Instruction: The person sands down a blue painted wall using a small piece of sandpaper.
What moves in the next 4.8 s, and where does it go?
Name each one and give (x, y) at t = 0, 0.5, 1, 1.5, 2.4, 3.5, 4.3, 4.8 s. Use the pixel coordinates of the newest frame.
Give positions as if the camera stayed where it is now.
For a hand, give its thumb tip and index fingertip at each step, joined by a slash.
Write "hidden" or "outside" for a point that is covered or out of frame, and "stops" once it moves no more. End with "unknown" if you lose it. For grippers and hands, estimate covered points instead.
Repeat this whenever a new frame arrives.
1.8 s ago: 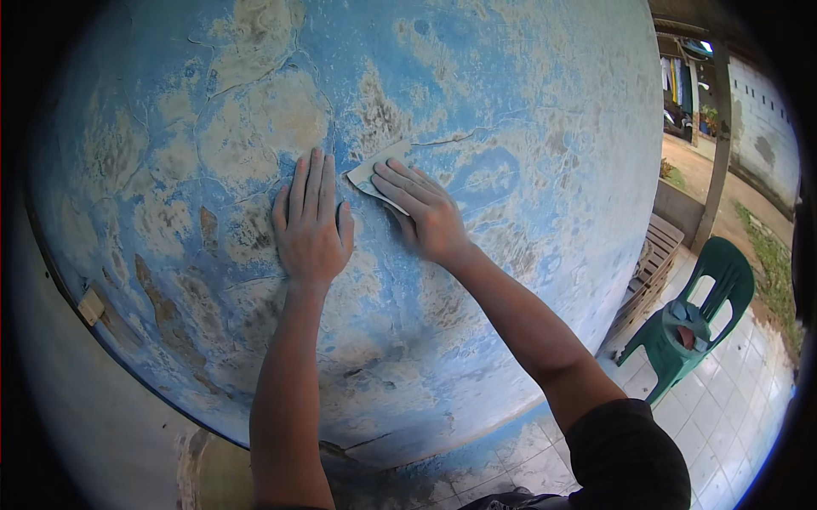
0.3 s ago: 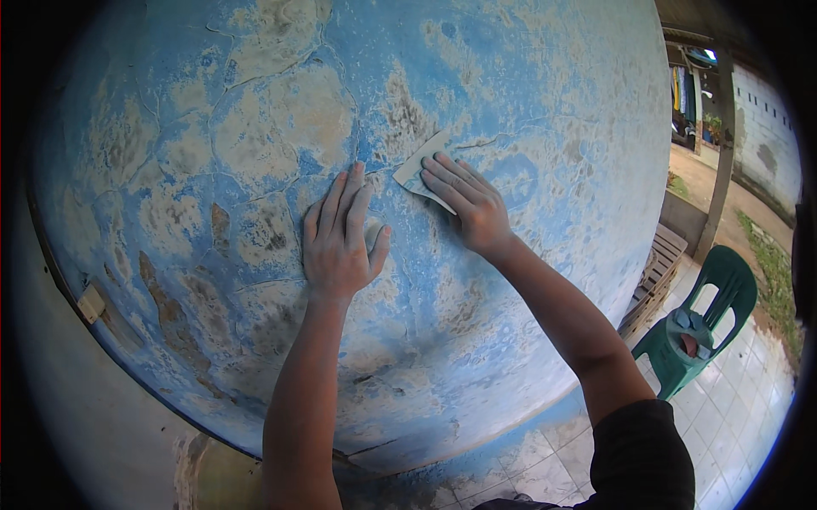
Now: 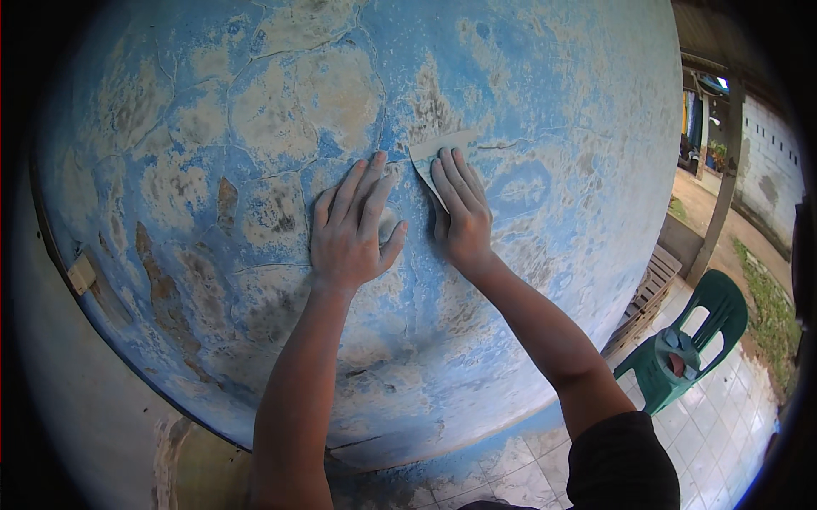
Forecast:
small piece of sandpaper: (439, 161) (460, 146) (438, 156) (461, 227) (469, 162) (506, 146) (424, 207) (505, 153)
left hand: (398, 219)/(386, 174) (399, 219)/(386, 176) (396, 218)/(380, 170) (440, 240)/(440, 234) (383, 191)/(396, 143) (366, 178)/(368, 139) (362, 208)/(359, 168) (361, 221)/(357, 183)
right hand: (444, 196)/(436, 159) (453, 182)/(455, 149) (441, 187)/(438, 165) (484, 225)/(457, 214) (477, 178)/(471, 138) (504, 170)/(503, 139) (439, 219)/(426, 187) (498, 180)/(495, 148)

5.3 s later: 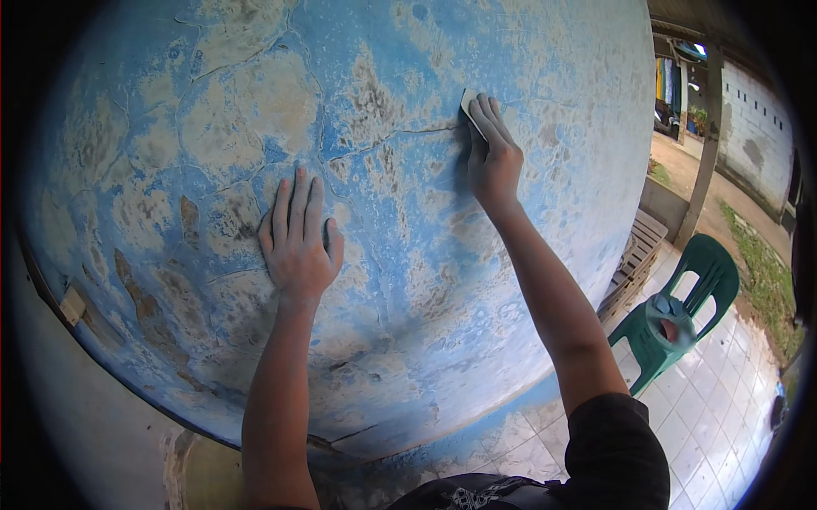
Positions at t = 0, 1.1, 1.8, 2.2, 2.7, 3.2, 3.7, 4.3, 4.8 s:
small piece of sandpaper: (472, 112) (364, 185) (370, 208) (387, 196) (438, 182) (419, 230) (408, 277) (418, 285) (437, 304)
left hand: (322, 219)/(311, 180) (317, 219)/(317, 185) (318, 225)/(320, 194) (323, 225)/(326, 193) (325, 224)/(326, 196) (331, 228)/(325, 191) (339, 254)/(332, 220) (345, 268)/(352, 236) (356, 283)/(375, 251)
right hand: (467, 142)/(460, 109) (379, 215)/(366, 178) (379, 230)/(367, 201) (397, 226)/(385, 195) (439, 211)/(425, 181) (426, 250)/(409, 225) (404, 290)/(404, 264) (412, 295)/(415, 271) (429, 315)/(435, 294)

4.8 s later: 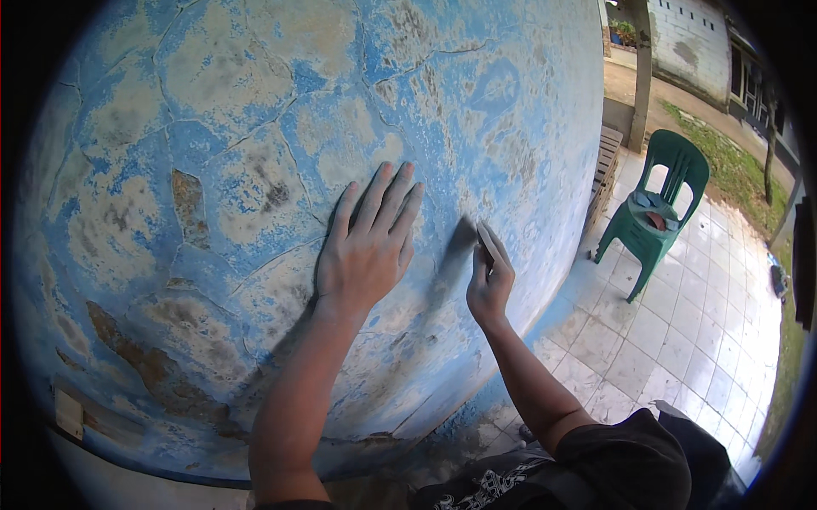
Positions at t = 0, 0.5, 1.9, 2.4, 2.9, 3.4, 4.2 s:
small piece of sandpaper: (481, 233) (492, 252) (467, 261) (430, 268) (459, 260) (447, 249) (449, 271)
left hand: (404, 232)/(420, 187) (416, 230)/(428, 197) (415, 235)/(428, 209) (418, 238)/(432, 210) (408, 230)/(425, 189) unknown
right hand: (476, 247)/(477, 223) (477, 258)/(482, 242) (455, 271)/(464, 248) (439, 277)/(442, 252) (452, 271)/(455, 248) (442, 262)/(445, 234) (445, 272)/(444, 249)

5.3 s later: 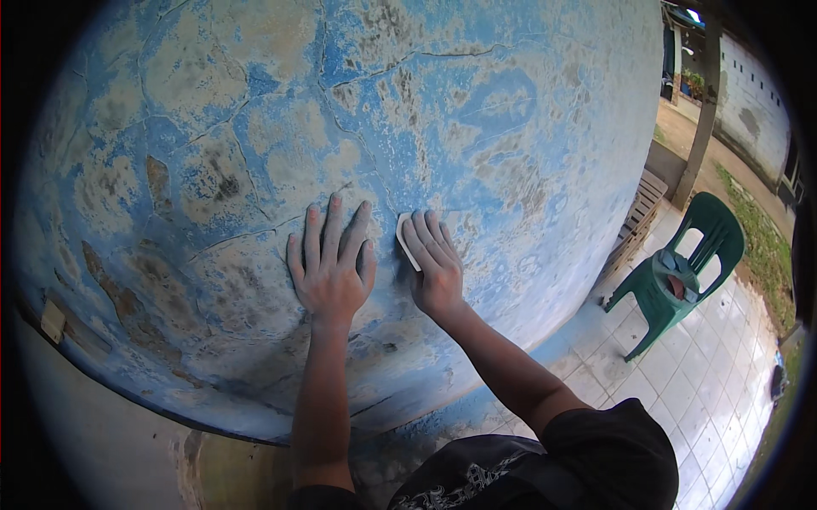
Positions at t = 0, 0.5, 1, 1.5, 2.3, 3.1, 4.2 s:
small piece of sandpaper: (410, 237) (405, 235) (407, 232) (407, 208) (417, 264) (405, 196) (416, 254)
left hand: (365, 240)/(362, 206) (364, 248)/(355, 216) (364, 248)/(353, 219) (361, 251)/(347, 222) (361, 259)/(339, 231) stops
right hand: (419, 253)/(403, 219) (410, 254)/(403, 218) (417, 245)/(409, 209) (406, 228)/(399, 192) (413, 266)/(408, 241) (392, 220)/(397, 190) (417, 270)/(412, 244)

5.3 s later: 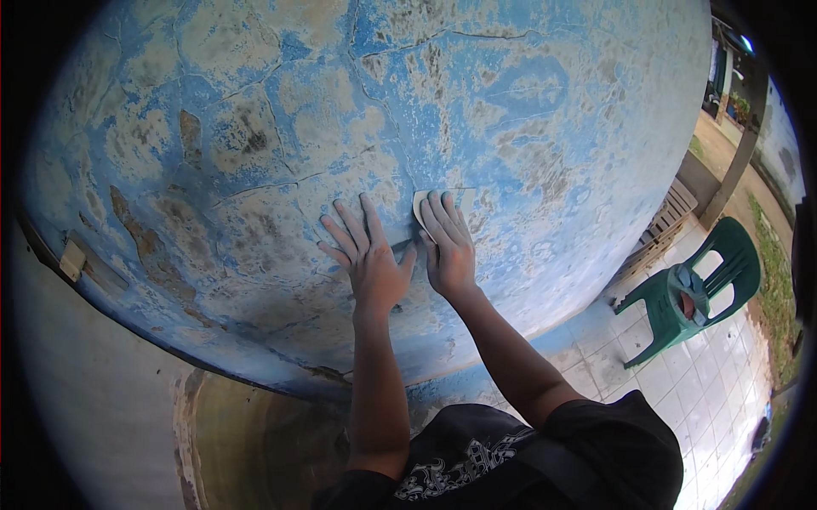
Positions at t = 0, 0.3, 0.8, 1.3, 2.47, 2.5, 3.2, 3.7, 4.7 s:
small piece of sandpaper: (428, 213) (424, 198) (434, 230) (440, 218) (430, 186) (433, 186) (442, 205) (431, 189) hidden
right hand: (423, 232)/(422, 201) (420, 223)/(417, 189) (433, 243)/(431, 215) (432, 231)/(435, 203) (432, 210)/(425, 182) (434, 207)/(426, 179) (441, 222)/(436, 196) (429, 213)/(422, 184) unknown

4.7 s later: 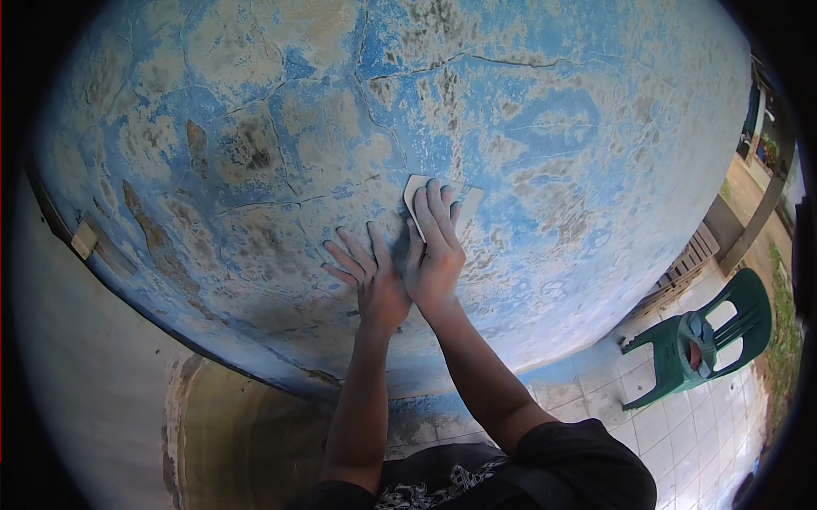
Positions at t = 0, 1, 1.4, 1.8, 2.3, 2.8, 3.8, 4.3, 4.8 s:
small piece of sandpaper: hidden (460, 285) (447, 320) (429, 330) (424, 313) (462, 281) (436, 162) (429, 144) (435, 157)
left hand: (406, 267)/(361, 226) (437, 298)/(434, 270) (428, 309)/(431, 301) (420, 320)/(422, 317) (403, 303)/(404, 293) (442, 283)/(438, 266) (382, 212)/(358, 177) (384, 214)/(360, 180) (386, 223)/(364, 190)

